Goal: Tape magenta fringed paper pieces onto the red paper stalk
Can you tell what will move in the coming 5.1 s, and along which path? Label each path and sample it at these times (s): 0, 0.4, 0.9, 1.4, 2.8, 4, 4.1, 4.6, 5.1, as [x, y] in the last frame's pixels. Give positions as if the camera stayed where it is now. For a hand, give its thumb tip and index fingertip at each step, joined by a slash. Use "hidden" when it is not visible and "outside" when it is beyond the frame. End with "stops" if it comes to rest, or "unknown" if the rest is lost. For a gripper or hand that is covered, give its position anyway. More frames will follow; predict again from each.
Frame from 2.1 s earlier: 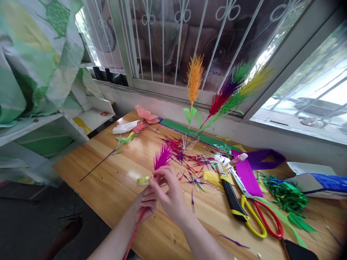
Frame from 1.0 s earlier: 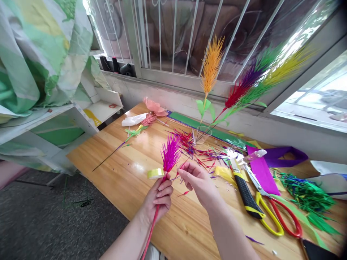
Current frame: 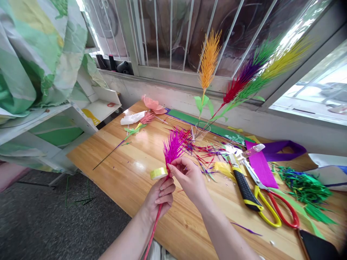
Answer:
magenta paper wheat stalk with red stem: [169, 170] [170, 168] [166, 161] [158, 165] [161, 167] [162, 163] [160, 162] [155, 163] [159, 167]
yellow tape roll: [159, 173] [162, 174] [154, 177] [158, 185] [174, 186] [170, 179] [168, 178] [162, 178] [156, 174]
left hand: [168, 175]/[167, 176] [168, 174]/[167, 180] [167, 173]/[164, 186] [155, 169]/[163, 173] [160, 172]/[163, 177] [161, 167]/[161, 173] [161, 167]/[160, 171] [159, 169]/[157, 166] [161, 178]/[161, 180]
right hand: [170, 166]/[170, 168] [170, 165]/[172, 167] [157, 186]/[151, 171] [161, 191]/[156, 186] [176, 195]/[178, 190] [169, 186]/[172, 182] [167, 186]/[170, 182] [158, 186]/[161, 182] [148, 189]/[147, 186]

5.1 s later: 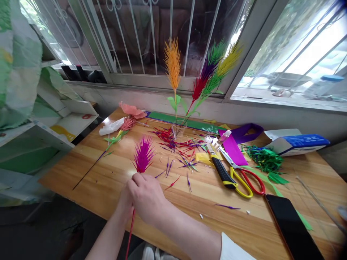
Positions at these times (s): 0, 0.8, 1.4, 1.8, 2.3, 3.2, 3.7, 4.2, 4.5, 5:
magenta paper wheat stalk with red stem: [140, 170] [143, 170] [154, 170] [152, 168] [146, 168] [147, 169] [149, 170] [148, 169] [148, 169] [151, 169]
yellow tape roll: [137, 177] [131, 175] [145, 168] [146, 167] [140, 167] [139, 167] [142, 167] [141, 167] [141, 167] [145, 168]
thin red twisted paper piece: [173, 183] [173, 183] [171, 178] [164, 184] [153, 182] [155, 184] [156, 184] [157, 186] [159, 187] [160, 191]
left hand: [144, 180]/[144, 182] [142, 175]/[143, 175] [154, 174]/[157, 175] [154, 173]/[157, 173] [154, 175]/[154, 174] [155, 174]/[153, 177] [156, 174]/[153, 177] [155, 174]/[153, 177] [156, 174]/[153, 177] [159, 175]/[156, 179]
right hand: [131, 194]/[130, 192] [175, 184]/[173, 179] [173, 177]/[175, 178] [165, 178]/[169, 177] [160, 187]/[158, 190] [159, 194]/[163, 190] [157, 192]/[164, 192] [161, 200]/[166, 201] [162, 207]/[170, 203] [173, 186]/[159, 186]

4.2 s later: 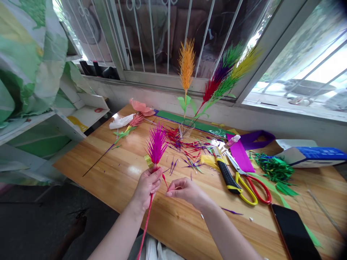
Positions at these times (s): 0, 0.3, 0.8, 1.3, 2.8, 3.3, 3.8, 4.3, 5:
magenta paper wheat stalk with red stem: [155, 164] [155, 164] [159, 165] [162, 167] [165, 168] [165, 161] [165, 145] [151, 161] [157, 164]
yellow tape roll: [149, 161] [149, 161] [153, 163] [156, 165] [154, 165] [154, 165] [156, 172] [158, 179] [174, 176]
thin red twisted paper piece: [165, 180] [165, 181] [168, 184] [168, 188] [166, 170] hidden hidden hidden hidden
left hand: [162, 169]/[159, 172] [162, 170]/[159, 172] [165, 170]/[162, 174] [166, 172]/[167, 176] [165, 172]/[171, 173] [166, 173]/[164, 185] [166, 174]/[160, 185] [154, 166]/[158, 169] [158, 169]/[162, 177]
right hand: [167, 194]/[170, 197] [166, 202]/[173, 199] [179, 182]/[165, 181] [174, 186]/[165, 187] [167, 164]/[170, 167] [156, 166]/[157, 159] [145, 168]/[138, 170] [156, 184]/[148, 173] [164, 174]/[161, 169]

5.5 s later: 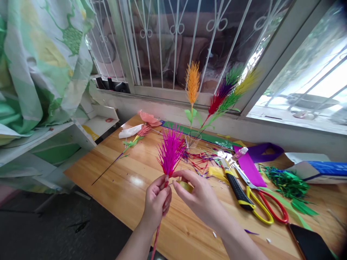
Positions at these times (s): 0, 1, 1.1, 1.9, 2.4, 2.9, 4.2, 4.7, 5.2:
magenta paper wheat stalk with red stem: [168, 174] [169, 176] [169, 176] [170, 176] [172, 176] [169, 172] [166, 170] [163, 167] [160, 167]
yellow tape roll: [185, 187] [182, 190] [183, 191] [183, 193] [181, 193] [181, 189] [174, 184] [157, 182] [148, 178]
left hand: [170, 184]/[171, 180] [167, 182]/[171, 190] [168, 181]/[172, 187] [167, 184]/[173, 182] [171, 180]/[175, 186] [170, 178]/[171, 181] [166, 173]/[168, 178] [162, 180]/[161, 181] [159, 182]/[158, 181]
right hand: [175, 182]/[172, 179] [175, 190]/[180, 182] [176, 191]/[181, 184] [175, 196]/[181, 191] [177, 200]/[181, 194] [178, 195]/[184, 193] [172, 189]/[176, 186] [153, 185]/[154, 180] [158, 178]/[157, 169]

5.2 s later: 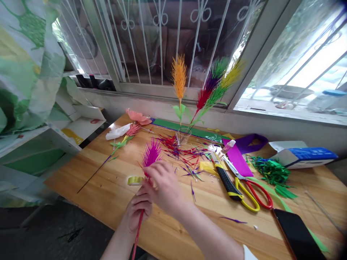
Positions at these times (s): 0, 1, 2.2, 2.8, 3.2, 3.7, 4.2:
magenta paper wheat stalk with red stem: [148, 168] [161, 179] stops
yellow tape roll: [136, 181] [149, 179] [150, 179] [150, 177] [150, 178] [151, 182] [156, 197]
thin red twisted paper piece: hidden [178, 168] [161, 183] [163, 181] [162, 183] [163, 184] hidden
left hand: [147, 184]/[146, 182] [156, 187]/[162, 180] [158, 188]/[154, 191] [157, 186]/[160, 184] [159, 186]/[160, 184] [159, 187]/[159, 191] [162, 187]/[162, 198]
right hand: [146, 180]/[144, 170] [184, 165]/[181, 167] [164, 179]/[164, 181] [167, 177]/[169, 182] [166, 177]/[166, 181] [166, 178]/[165, 181] [162, 203]/[151, 194]

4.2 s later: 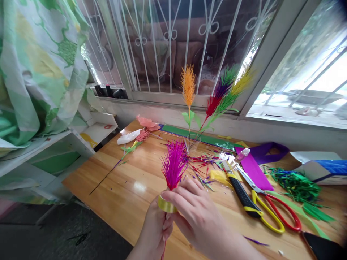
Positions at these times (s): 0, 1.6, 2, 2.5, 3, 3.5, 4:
magenta paper wheat stalk with red stem: [172, 186] [164, 186] [164, 184] [167, 175] [169, 168] [164, 185] [169, 186]
yellow tape roll: [167, 204] [177, 207] [173, 202] [160, 194] [150, 188] [152, 186] [157, 185]
left hand: [172, 194]/[172, 206] [165, 192]/[167, 194] [165, 190]/[164, 193] unknown
right hand: [173, 211]/[161, 200] [186, 216]/[179, 206] [181, 211]/[170, 203] [155, 200]/[150, 195] [156, 190]/[154, 186] [198, 171]/[199, 166] [202, 170]/[201, 171]

